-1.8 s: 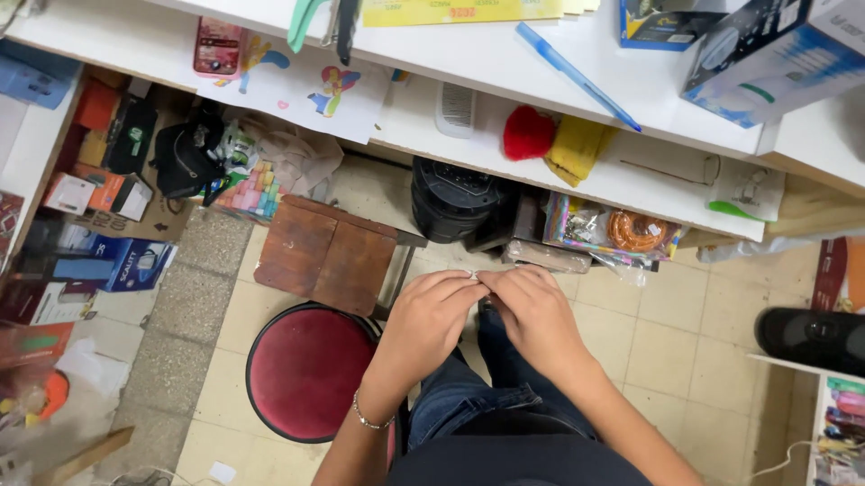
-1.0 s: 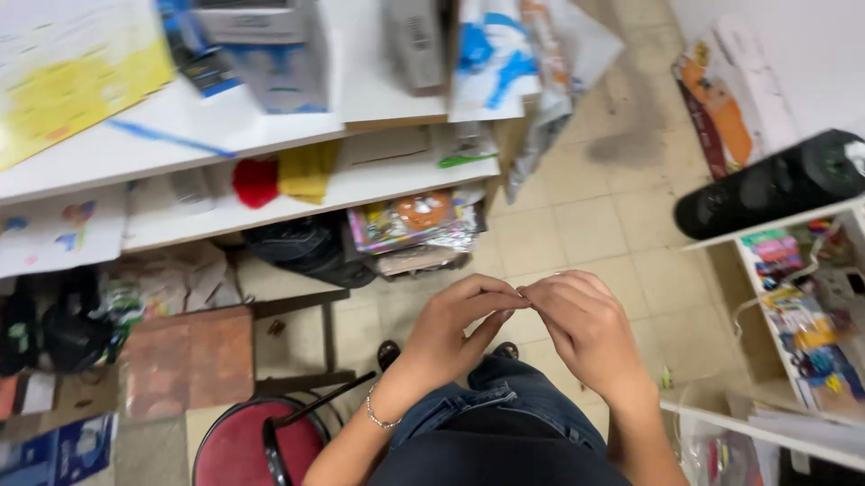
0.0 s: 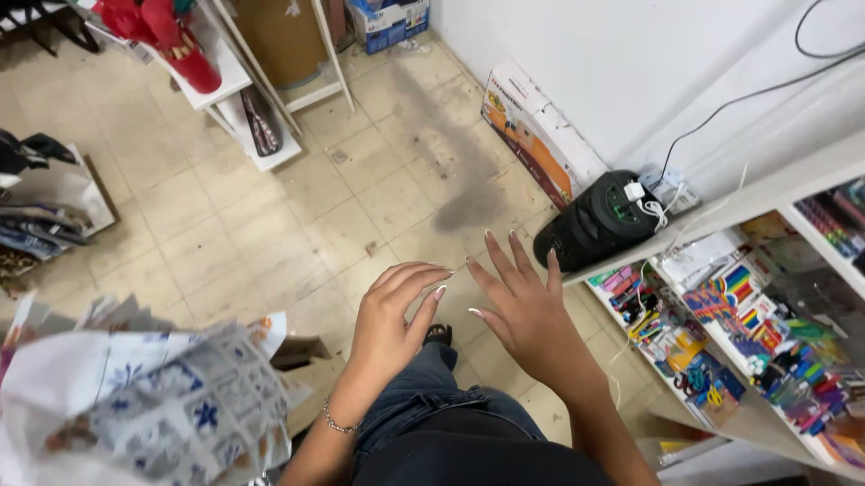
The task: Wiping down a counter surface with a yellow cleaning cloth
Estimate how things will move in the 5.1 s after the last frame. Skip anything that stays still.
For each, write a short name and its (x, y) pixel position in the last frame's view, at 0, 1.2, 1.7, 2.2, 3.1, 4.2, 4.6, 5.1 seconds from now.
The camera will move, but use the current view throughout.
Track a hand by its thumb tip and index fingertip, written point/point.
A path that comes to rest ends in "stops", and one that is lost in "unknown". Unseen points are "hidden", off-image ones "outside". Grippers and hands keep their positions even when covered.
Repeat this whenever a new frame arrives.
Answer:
left hand: (439, 288)/(451, 273) outside outside outside outside outside outside outside
right hand: (476, 306)/(467, 261) outside outside outside outside outside outside outside

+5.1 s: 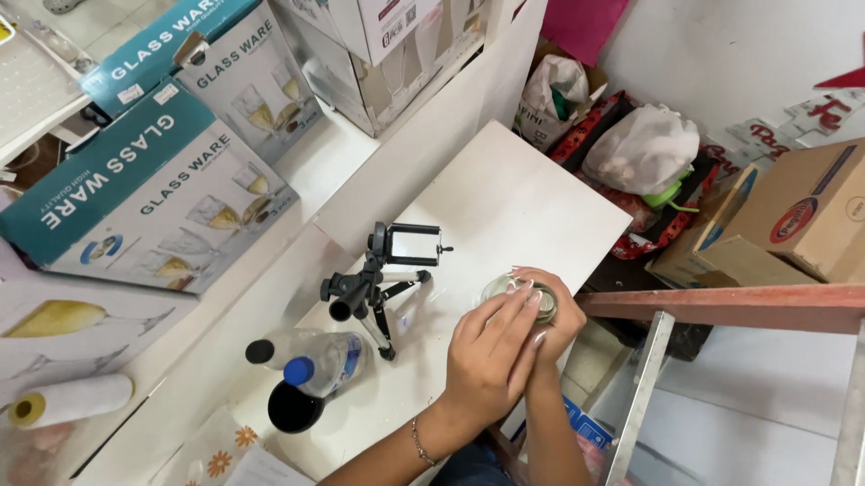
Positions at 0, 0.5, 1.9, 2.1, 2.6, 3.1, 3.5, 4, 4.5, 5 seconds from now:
clear glass bottle: (520, 300) (478, 421) outside (447, 460) (443, 427) (443, 429) outside hidden hidden hidden
left hand: (535, 334)/(536, 304) outside/(464, 433) outside (451, 475)/(453, 458) (444, 436)/(448, 423) (444, 433)/(448, 423) outside outside outside outside
right hand: (536, 285)/(519, 282) (455, 437)/(463, 420) outside (446, 467)/(450, 450) (441, 428)/(445, 417) (439, 430)/(447, 417) outside outside outside (290, 458)/(299, 425)

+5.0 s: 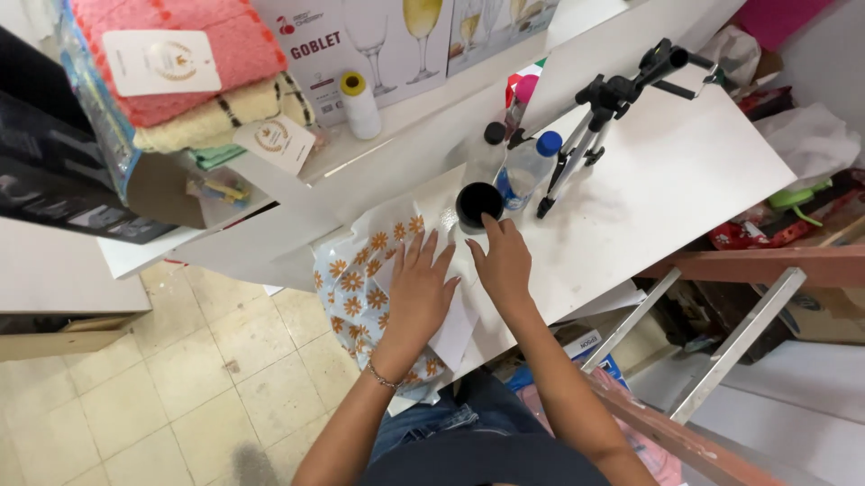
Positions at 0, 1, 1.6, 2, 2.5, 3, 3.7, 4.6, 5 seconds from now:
black plastic cup: (478, 208) (495, 242) (507, 250) (509, 251) (472, 242) (451, 249) (465, 364) (347, 474) outside
clear plastic bottle with black cap: (487, 155) (474, 175) (515, 231) (496, 237) (457, 226) (422, 236) (411, 380) outside outside
water bottle with blue cap and label: (526, 171) (526, 171) (526, 171) (526, 171) (526, 171) (507, 203) (521, 343) (410, 459) outside
left hand: (456, 278)/(453, 245) (468, 177)/(463, 153) (522, 236)/(528, 209) (544, 262)/(498, 177) (496, 242)/(456, 199) (469, 252)/(433, 228) (477, 406)/(428, 371) outside outside
right hand: (470, 240)/(484, 218) (486, 255)/(510, 246) (487, 265)/(540, 220) (488, 257)/(535, 220) (522, 186)/(586, 129) (483, 206)/(510, 174) (494, 372)/(517, 349) outside/(367, 481) outside

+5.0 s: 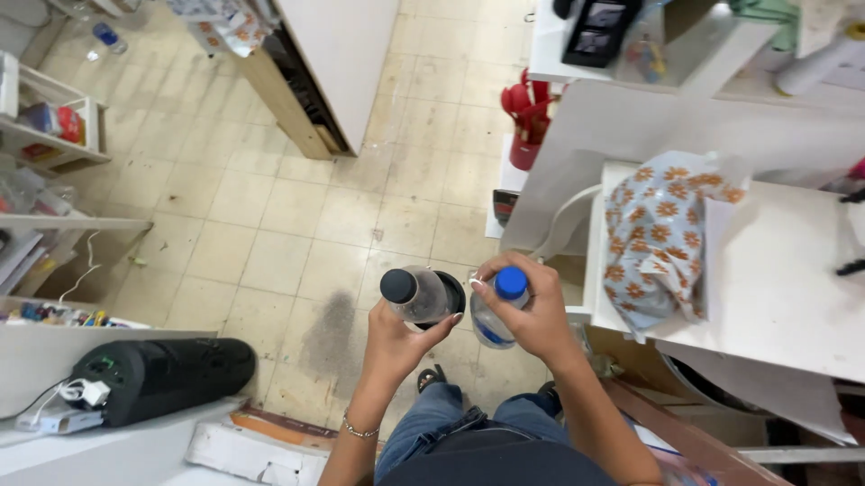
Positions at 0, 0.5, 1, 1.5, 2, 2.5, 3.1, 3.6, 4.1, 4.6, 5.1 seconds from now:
black plastic cup: (442, 297) (289, 327) (390, 299) (491, 275) (519, 252) (553, 340) (606, 391) (579, 360) (578, 362) hidden hidden
clear plastic bottle with black cap: (416, 293) (274, 339) (384, 315) (479, 271) (512, 248) (545, 343) (602, 386) (582, 359) (579, 361) hidden hidden
water bottle with blue cap and label: (497, 311) (313, 304) (420, 291) (538, 298) (547, 280) (579, 367) (630, 417) (590, 381) (594, 383) (657, 402) hidden
left hand: (459, 315)/(430, 291) (309, 347)/(264, 315) (397, 331)/(382, 288) (498, 292)/(479, 254) (515, 266)/(521, 233) (529, 353)/(564, 333) (601, 399)/(613, 375) (579, 370)/(588, 353) (574, 373)/(588, 352) (630, 410)/(667, 398) (676, 368)/(706, 359)
right hand: (471, 284)/(482, 283) (301, 316)/(303, 283) (408, 301)/(419, 273) (529, 306)/(543, 280) (532, 283)/(556, 277) (570, 366)/(595, 380) (619, 413)/(635, 422) (587, 377)/(597, 381) (585, 377)/(607, 388) (645, 408)/(674, 412) (676, 371)/(716, 367)

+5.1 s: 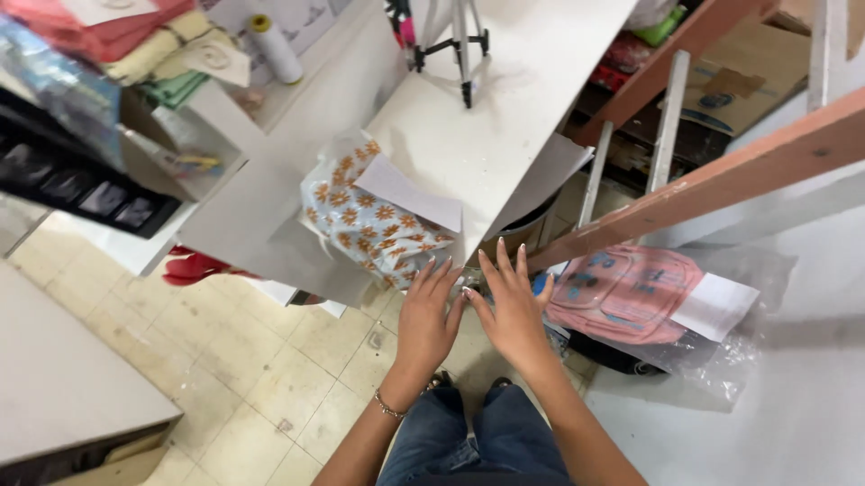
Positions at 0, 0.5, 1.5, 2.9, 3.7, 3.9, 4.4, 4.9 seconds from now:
left hand: (463, 298)/(463, 271) (355, 342)/(352, 344) outside outside outside outside outside outside
right hand: (470, 292)/(479, 256) (345, 351)/(357, 350) outside outside outside outside outside outside

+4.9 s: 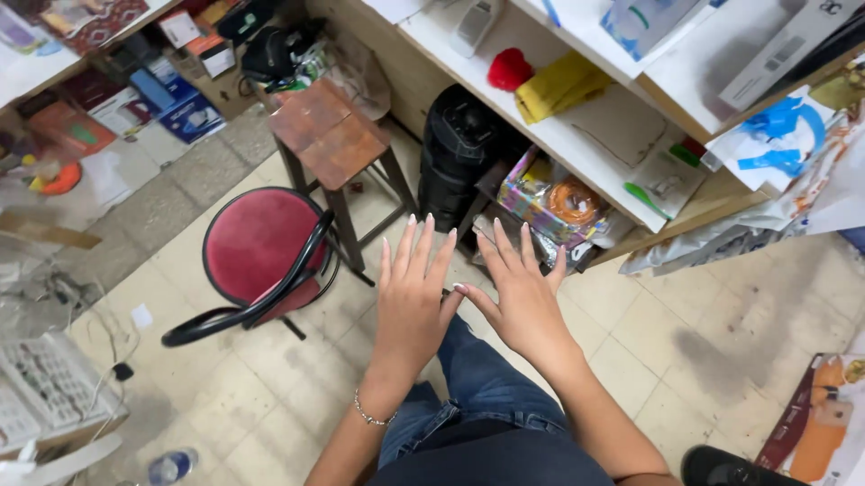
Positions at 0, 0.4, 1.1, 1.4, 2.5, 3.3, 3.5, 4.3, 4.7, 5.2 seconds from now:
yellow cleaning cloth: (560, 85) (560, 85) (543, 91) (542, 81) (377, 422) outside (370, 469) (339, 452) (383, 439) (477, 347)
left hand: (467, 287)/(456, 233) (505, 166)/(517, 121) (516, 115)/(530, 97) (492, 94)/(504, 88) (381, 454)/(339, 388) outside/(327, 478) outside (323, 474)/(312, 448) outside/(297, 475) (497, 361)/(454, 314)
right hand: (459, 287)/(480, 239) (507, 165)/(523, 136) (533, 110)/(527, 108) (502, 114)/(524, 74) (389, 403)/(388, 393) (374, 464)/(385, 456) (400, 421)/(406, 388) outside/(332, 425) (369, 434)/(346, 361) (495, 314)/(433, 281)

